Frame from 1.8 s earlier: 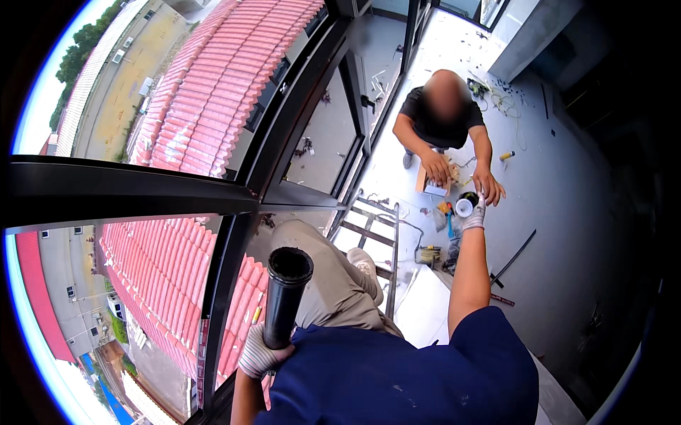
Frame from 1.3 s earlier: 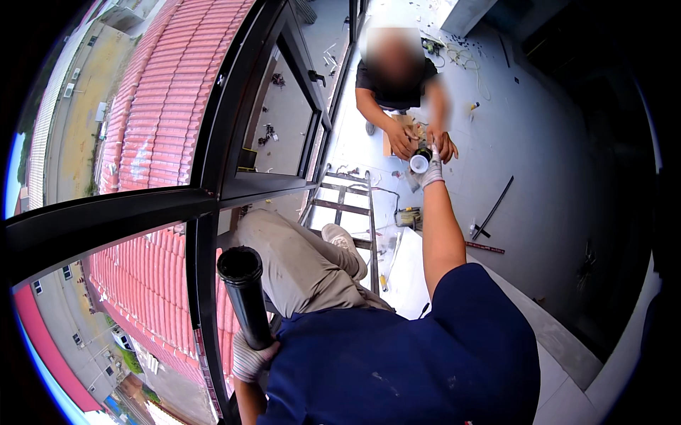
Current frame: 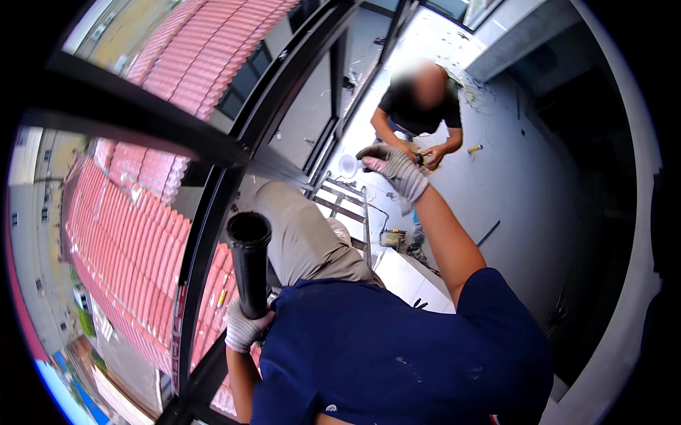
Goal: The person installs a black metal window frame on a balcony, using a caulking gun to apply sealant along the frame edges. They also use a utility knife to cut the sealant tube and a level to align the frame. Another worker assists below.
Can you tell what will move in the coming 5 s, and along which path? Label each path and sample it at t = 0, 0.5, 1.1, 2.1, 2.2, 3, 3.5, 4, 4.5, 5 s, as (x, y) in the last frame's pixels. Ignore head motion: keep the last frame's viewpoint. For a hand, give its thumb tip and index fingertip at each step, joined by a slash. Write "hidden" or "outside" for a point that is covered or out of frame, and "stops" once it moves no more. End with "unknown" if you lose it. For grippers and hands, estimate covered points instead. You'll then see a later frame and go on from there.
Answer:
black caulking gun: (251, 271) (258, 298) (262, 320) (256, 323) (254, 328) (253, 375) (245, 354) (248, 327) (239, 333) (216, 339)
white plastic nozzle: (352, 165) (194, 302) (176, 396) (186, 380) (189, 384) (231, 403) (213, 390) (208, 367) (204, 367) (214, 346)
left hand: (273, 313)/(263, 299) (272, 324)/(259, 310) (275, 336)/(253, 312) (277, 338)/(255, 313) (277, 342)/(254, 315) (277, 398)/(220, 356) (245, 387)/(204, 349) (233, 365)/(204, 328) (240, 376)/(200, 327) (240, 373)/(204, 314)
right hand: (364, 161)/(359, 157) (221, 279)/(186, 286) (202, 367)/(91, 376) (215, 396)/(169, 381) (215, 398)/(172, 384) (247, 410)/(216, 400) (251, 335)/(222, 324) (402, 137)/(406, 101) (427, 128)/(432, 121) (341, 221)/(330, 219)

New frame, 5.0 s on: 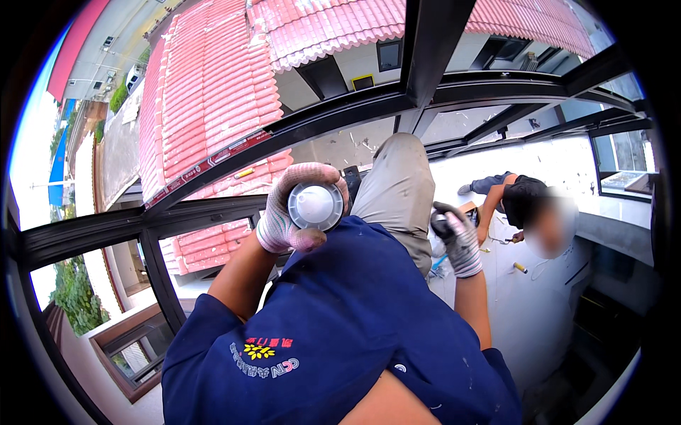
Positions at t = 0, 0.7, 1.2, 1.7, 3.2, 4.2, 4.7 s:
black caulking gun: (325, 202) (294, 212) (308, 220) (300, 223) (318, 209) (315, 210) (287, 198)
white plastic nozzle: (314, 205) (294, 207) (304, 204) (288, 208) (266, 198) (345, 164) (300, 145)
black retaining ring cap: (441, 224) (374, 178) (287, 211) (295, 211) (311, 215) (319, 200) (287, 171)
left hand: (316, 251)/(331, 171) (303, 258)/(303, 176) (309, 261)/(307, 166) (317, 273)/(332, 166) (363, 183)/(360, 117) (308, 271)/(371, 151) (304, 253)/(313, 106)
right hand: (449, 216)/(439, 206) (380, 275)/(395, 65) (313, 278)/(269, 138) (307, 260)/(270, 174) (327, 270)/(266, 219) (332, 253)/(270, 178) (298, 210)/(273, 127)

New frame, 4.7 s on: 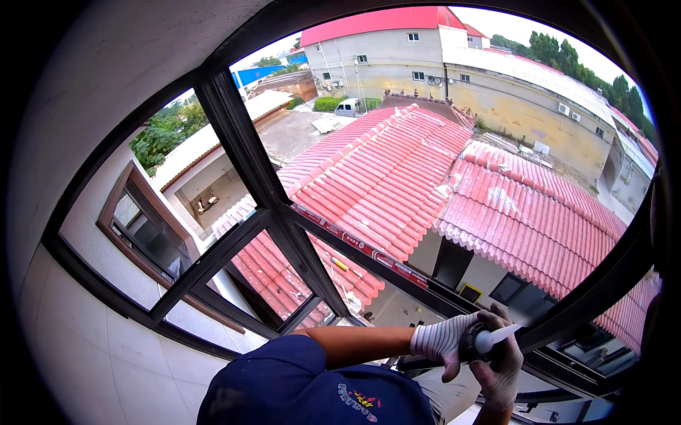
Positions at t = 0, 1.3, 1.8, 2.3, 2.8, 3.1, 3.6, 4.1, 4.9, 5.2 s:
black caulking gun: (458, 351) (452, 368) (467, 365) (466, 357) (438, 368) (433, 358) (444, 338) (401, 277) (340, 284) (300, 272)
white plastic nozzle: (495, 337) (486, 346) (500, 327) (486, 323) (469, 326) (470, 325) (506, 325) (418, 168) hidden hidden
black retaining ring cap: (480, 342) (482, 358) (494, 343) (492, 350) (474, 365) (483, 376) (523, 370) (416, 195) hidden hidden
left hand: (444, 383)/(505, 321) (442, 385)/(498, 338) (480, 372)/(505, 325) (465, 358)/(495, 318) (458, 370)/(480, 343) (450, 369)/(470, 349) (441, 357)/(464, 341) (414, 286)/(416, 270) (267, 216)/(288, 189) (237, 195)/(243, 175)
right hand: (472, 363)/(489, 316) (460, 383)/(498, 328) (467, 361)/(513, 306) (471, 368)/(512, 319) (447, 379)/(503, 335) (459, 384)/(516, 340) (503, 366)/(565, 348) (475, 341)/(500, 330) (396, 331)/(393, 330) (394, 338)/(396, 337)

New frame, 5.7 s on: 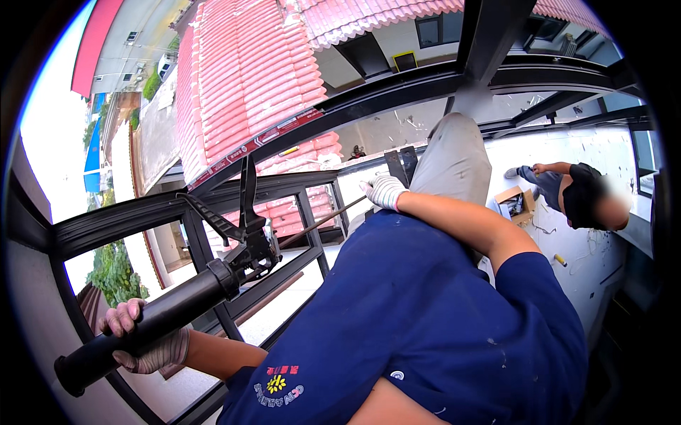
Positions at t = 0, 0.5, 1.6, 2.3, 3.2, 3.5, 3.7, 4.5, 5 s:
black caulking gun: (183, 304) (188, 291) (370, 170) (442, 184) (255, 163) (252, 157) (253, 153) (245, 161) (232, 182)
white plastic nozzle: hidden hidden (396, 104) (498, 164) (272, 103) (238, 101) (230, 105) (198, 122) (179, 134)
black retaining ring cap: (70, 375) (85, 369) (383, 131) (473, 170) (244, 103) (239, 106) (241, 105) (211, 130) (193, 147)
left hand: (120, 357)/(106, 328) (138, 331)/(124, 307) (383, 203)/(375, 184) (420, 213)/(417, 188) (269, 153)/(263, 153) (263, 149)/(259, 150) (264, 146)/(261, 148) (256, 153)/(248, 156) (239, 166)/(235, 172)
right hand: (360, 182)/(369, 188) (346, 178)/(349, 182) (508, 184)/(507, 163) (514, 162)/(497, 142) (420, 71)/(430, 67) (425, 74)/(430, 71) (427, 73)/(431, 71) (428, 76)/(432, 72) (418, 77)/(426, 72)

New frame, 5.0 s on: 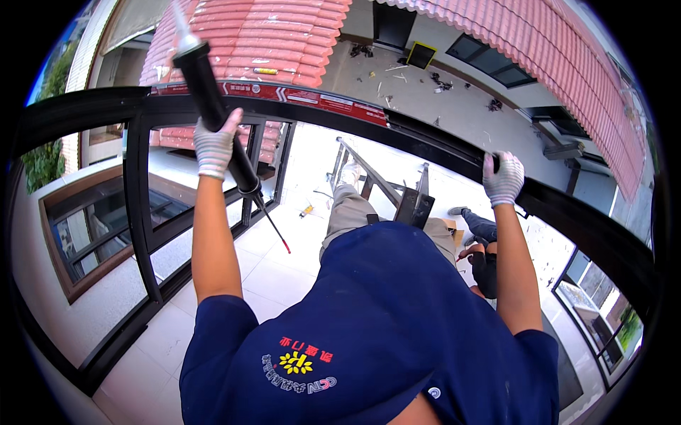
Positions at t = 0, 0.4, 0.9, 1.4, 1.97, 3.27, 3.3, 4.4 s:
black caulking gun: (220, 127) (239, 160) (396, 226) (411, 242) (414, 254) (356, 277) (355, 276) (400, 277)
white plastic nozzle: (183, 27) (196, 45) (452, 193) (465, 192) (462, 196) (412, 219) (410, 221) (451, 242)
black retaining ring cap: (191, 53) (209, 81) (432, 204) (444, 210) (441, 219) (388, 243) (386, 245) (428, 258)
left hand: (240, 111)/(230, 115) (267, 165)/(260, 143) (393, 254)/(392, 239) (406, 266)/(413, 243) (411, 281)/(407, 258) (368, 306)/(356, 275) (367, 307)/(355, 275) (406, 298)/(411, 251)
right hand: (487, 155)/(495, 156) (484, 160)/(499, 151) (474, 262)/(484, 246) (482, 283)/(492, 282) (497, 268)/(503, 265) (494, 266)/(489, 250) (494, 269)/(489, 252) (477, 259)/(477, 243)

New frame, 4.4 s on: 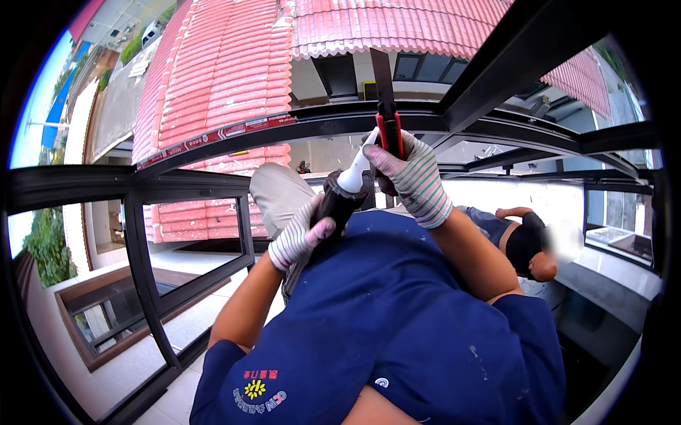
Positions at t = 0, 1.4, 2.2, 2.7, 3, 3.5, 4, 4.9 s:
black caulking gun: (330, 218) (347, 213) (347, 208) (347, 202) (344, 203) (345, 204) (344, 204) (341, 217)
white plastic nozzle: (360, 165) (372, 160) (370, 163) (371, 173) (369, 174) (370, 176) (369, 175) (367, 185)
red utility knife: (389, 133) (412, 178) (405, 182) (403, 192) (398, 192) (393, 193) (393, 194) (388, 200)
left hand: (330, 224)/(342, 200) (368, 172)/(372, 185) (367, 180)/(372, 189) (381, 199)/(376, 204) (381, 200)/(375, 201) (381, 202)/(377, 202) (381, 203)/(379, 201) (383, 212)/(376, 204)
right hand: (367, 149)/(368, 142) (410, 194)/(417, 164) (405, 199)/(411, 170) (397, 209)/(399, 170) (391, 210)/(394, 169) (387, 210)/(377, 177) (386, 207)/(375, 175) (386, 212)/(371, 184)

